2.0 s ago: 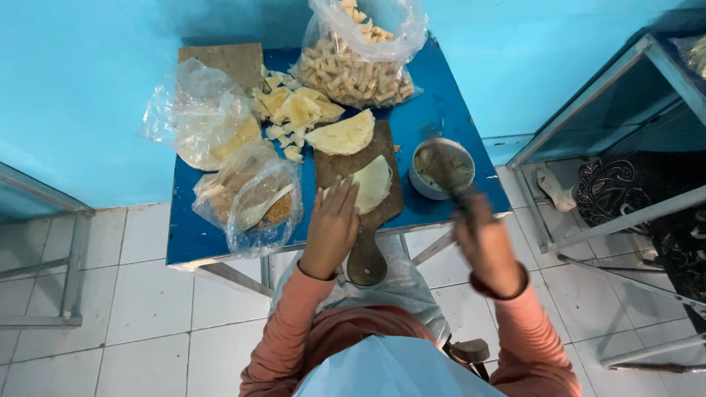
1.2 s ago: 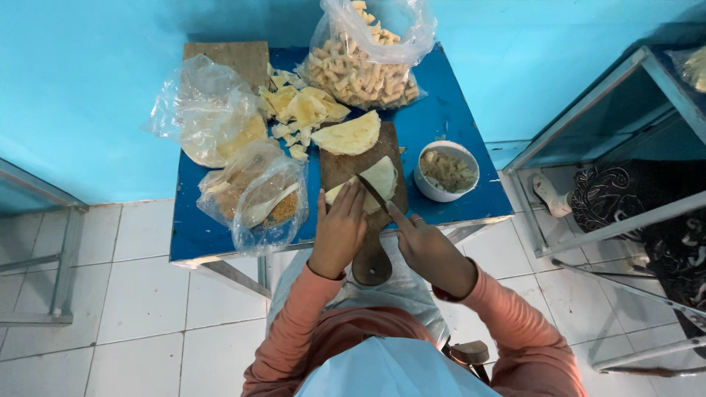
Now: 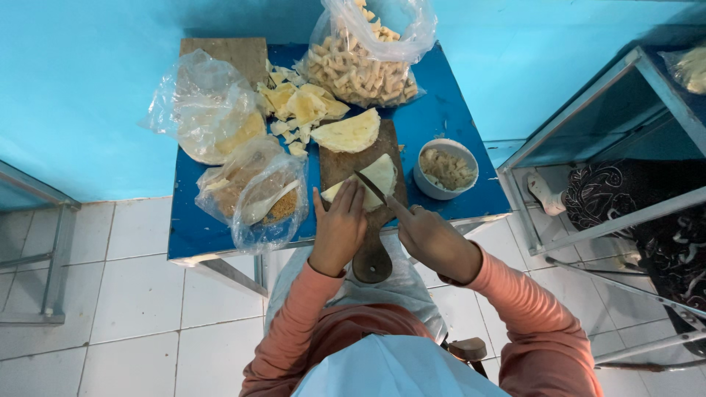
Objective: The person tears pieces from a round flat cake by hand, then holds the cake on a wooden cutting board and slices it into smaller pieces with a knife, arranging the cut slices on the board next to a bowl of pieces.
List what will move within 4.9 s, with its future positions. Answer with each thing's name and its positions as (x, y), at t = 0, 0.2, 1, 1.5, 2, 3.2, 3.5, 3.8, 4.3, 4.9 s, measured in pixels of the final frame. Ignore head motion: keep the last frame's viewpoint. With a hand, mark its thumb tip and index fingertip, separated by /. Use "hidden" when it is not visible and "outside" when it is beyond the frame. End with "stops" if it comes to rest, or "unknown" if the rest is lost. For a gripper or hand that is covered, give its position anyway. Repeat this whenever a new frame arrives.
kitchen knife with wooden handle: (382, 196) (381, 195) (379, 198) (377, 199) (378, 199) (385, 210) (387, 215) (377, 202) (392, 225) (399, 224)
left hand: (362, 212)/(361, 187) (362, 213)/(361, 190) (362, 215)/(359, 195) (363, 216)/(363, 195) (362, 214)/(364, 196) (364, 218)/(365, 205) (363, 219)/(363, 206) (362, 218)/(364, 203) (359, 216)/(361, 204) (352, 195)/(334, 182)
right hand: (401, 228)/(391, 195) (400, 226)/(389, 192) (395, 225)/(384, 200) (394, 227)/(385, 206) (392, 225)/(381, 203) (397, 236)/(388, 207) (403, 242)/(392, 211) (390, 227)/(380, 200) (414, 260)/(402, 227) (416, 260)/(412, 224)

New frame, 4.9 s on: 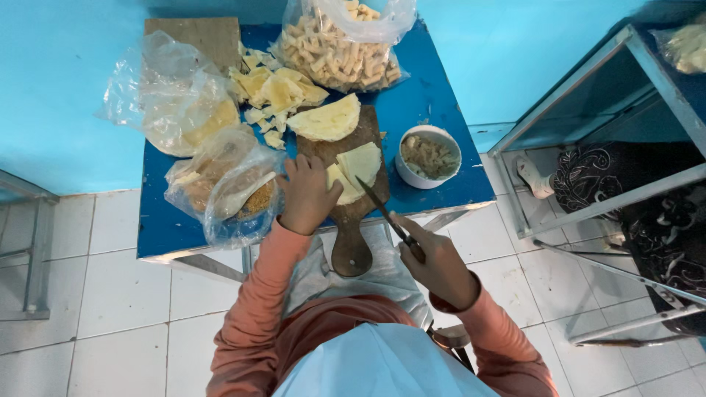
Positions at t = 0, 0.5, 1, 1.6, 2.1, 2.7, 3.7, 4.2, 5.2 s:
kitchen knife with wooden handle: (385, 213) (404, 204) (416, 200) (417, 192) (415, 193) (407, 198) (393, 237) (367, 200) (365, 154)
stack of pale flat cake sheets: (353, 171) (342, 171) (364, 167) (363, 169) (343, 173) (325, 175) (325, 175) (330, 170) (343, 125)
stack of yellow flat cake sheets: (328, 120) (328, 120) (328, 120) (328, 120) (328, 120) (338, 118) (333, 117) (326, 90) (299, 158)
left hand: (338, 184)/(319, 170) (323, 166)/(306, 165) (353, 159)/(339, 150) (364, 173)/(346, 149) (343, 162)/(342, 145) (335, 107)/(326, 106) (332, 112)/(324, 104) (330, 79)/(324, 62) (303, 148)/(309, 113)
right hand: (402, 249)/(397, 213) (411, 232)/(412, 198) (421, 232)/(426, 198) (424, 225)/(430, 192) (420, 226)/(425, 193) (414, 227)/(417, 196) (396, 256)/(384, 226) (380, 216)/(367, 193) (360, 162)/(351, 144)

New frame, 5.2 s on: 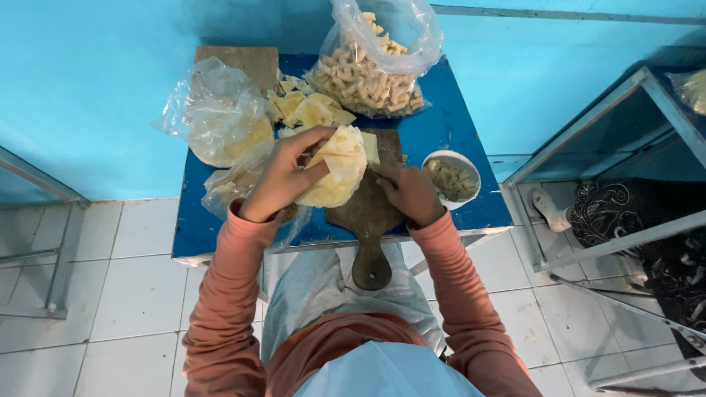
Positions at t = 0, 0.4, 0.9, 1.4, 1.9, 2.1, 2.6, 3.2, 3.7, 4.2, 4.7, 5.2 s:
kitchen knife with wooden handle: (384, 176) (396, 201) (411, 167) (450, 157) (401, 171) (415, 184) (420, 216) (398, 224) (385, 227) (383, 222) (379, 211) (386, 215)
stack of yellow flat cake sheets: (336, 169) (343, 186) (376, 219) (383, 212) (368, 207) (375, 207) (376, 206) (371, 208) (370, 206) (372, 205) stops
left hand: (328, 166)/(336, 135) (340, 181)/(344, 155) (385, 212)/(382, 190) (369, 227)/(370, 217) (347, 207)/(337, 194) (368, 200)/(365, 185) (379, 232)/(376, 181) (376, 234)/(363, 193) (370, 234)/(365, 210) (373, 233)/(367, 206) (375, 233)/(370, 213) (378, 233)/(372, 221)
right hand: (379, 183)/(371, 166) (393, 215)/(400, 174) (392, 222)/(399, 166) (405, 199)/(429, 151) (395, 193)/(418, 148) (413, 207)/(434, 172) (423, 241)/(431, 205) (409, 261)/(410, 222) (396, 254)/(392, 221) (393, 255)/(392, 222) (389, 235)/(385, 209) (399, 239)/(390, 219)

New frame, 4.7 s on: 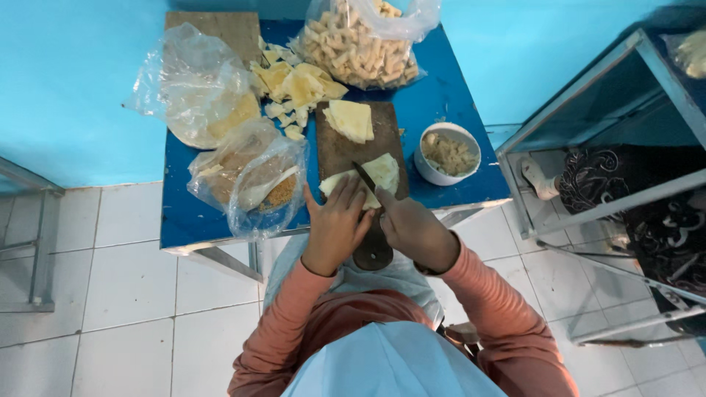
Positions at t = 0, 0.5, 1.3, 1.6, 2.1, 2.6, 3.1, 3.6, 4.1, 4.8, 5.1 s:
kitchen knife with wooden handle: (374, 189) (381, 192) (379, 195) (377, 195) (380, 203) (379, 203) (378, 204) (378, 206) (371, 193) (384, 215) (432, 234)
left hand: (370, 211)/(364, 190) (372, 211)/(366, 198) (371, 214)/(367, 202) (373, 217)/(367, 200) (369, 218)/(362, 205) (365, 216)/(363, 199) (363, 213)/(363, 206) (362, 213)/(365, 203) (360, 210)/(363, 202) (362, 211)/(363, 201) (352, 194)/(336, 175)
right hand: (385, 213)/(380, 186) (394, 216)/(385, 196) (389, 219)/(381, 194) (387, 223)/(379, 199) (394, 234)/(383, 203) (394, 235)/(385, 206) (388, 236)/(383, 209) (393, 241)/(385, 207) (382, 224)/(374, 192) (404, 255)/(395, 221) (442, 264)/(447, 215)

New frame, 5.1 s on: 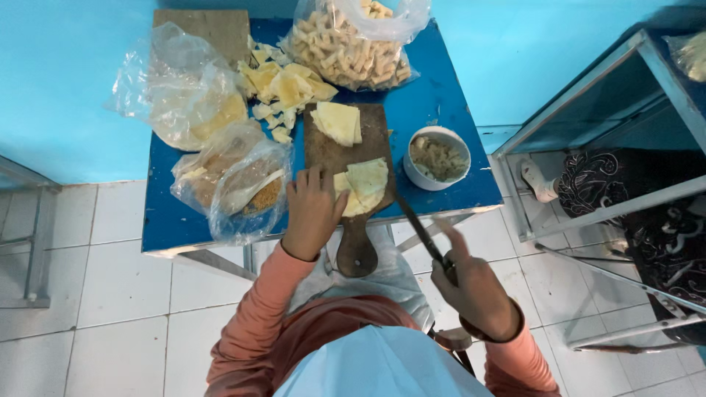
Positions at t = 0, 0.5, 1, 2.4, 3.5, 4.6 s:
kitchen knife with wooden handle: (425, 237) (444, 217) (444, 217) (472, 204) (465, 178) (465, 178)
stack of pale flat cake sheets: (336, 122) (336, 122) (336, 122) (316, 127) (324, 126) (324, 126)
stack of yellow flat cake sheets: (362, 185) (361, 188) (361, 188) (361, 188) (368, 187) (352, 204)
quarter wedge of flat cake sheets: hidden (334, 201) (328, 129) (314, 118) (321, 107) (321, 107)
left hand: (345, 195)/(330, 176) (334, 197)/(329, 183) (321, 113)/(332, 97) (318, 104)/(304, 90) (369, 191)/(351, 169) (337, 212)/(339, 185)
right hand: (434, 267)/(440, 218) (446, 248)/(465, 202) (444, 246)/(463, 202) (468, 230)/(496, 192) (435, 203)/(456, 173) (359, 229)/(369, 195)

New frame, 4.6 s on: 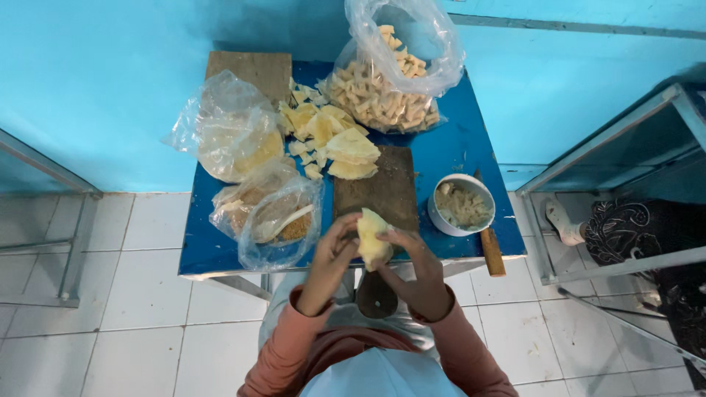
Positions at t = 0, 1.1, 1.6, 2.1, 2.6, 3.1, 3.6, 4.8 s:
stack of yellow flat cake sheets: (373, 238) (359, 241) (372, 238) (371, 243) (359, 242) (358, 244) (362, 242) (356, 249)
thin triangular cake sheet: hidden hidden hidden hidden (417, 196) (385, 209) stops
left hand: (357, 242)/(361, 216) (351, 241)/(346, 221) (360, 244)/(363, 220) (364, 243)/(365, 224) (355, 242)/(350, 223) stops
right hand: (377, 263)/(391, 231) (396, 202)/(401, 171) (380, 249)/(387, 220) (387, 240)/(397, 215) (415, 211)/(431, 187) (387, 226)/(394, 198) (376, 250)/(384, 226) (413, 220)/(428, 197)

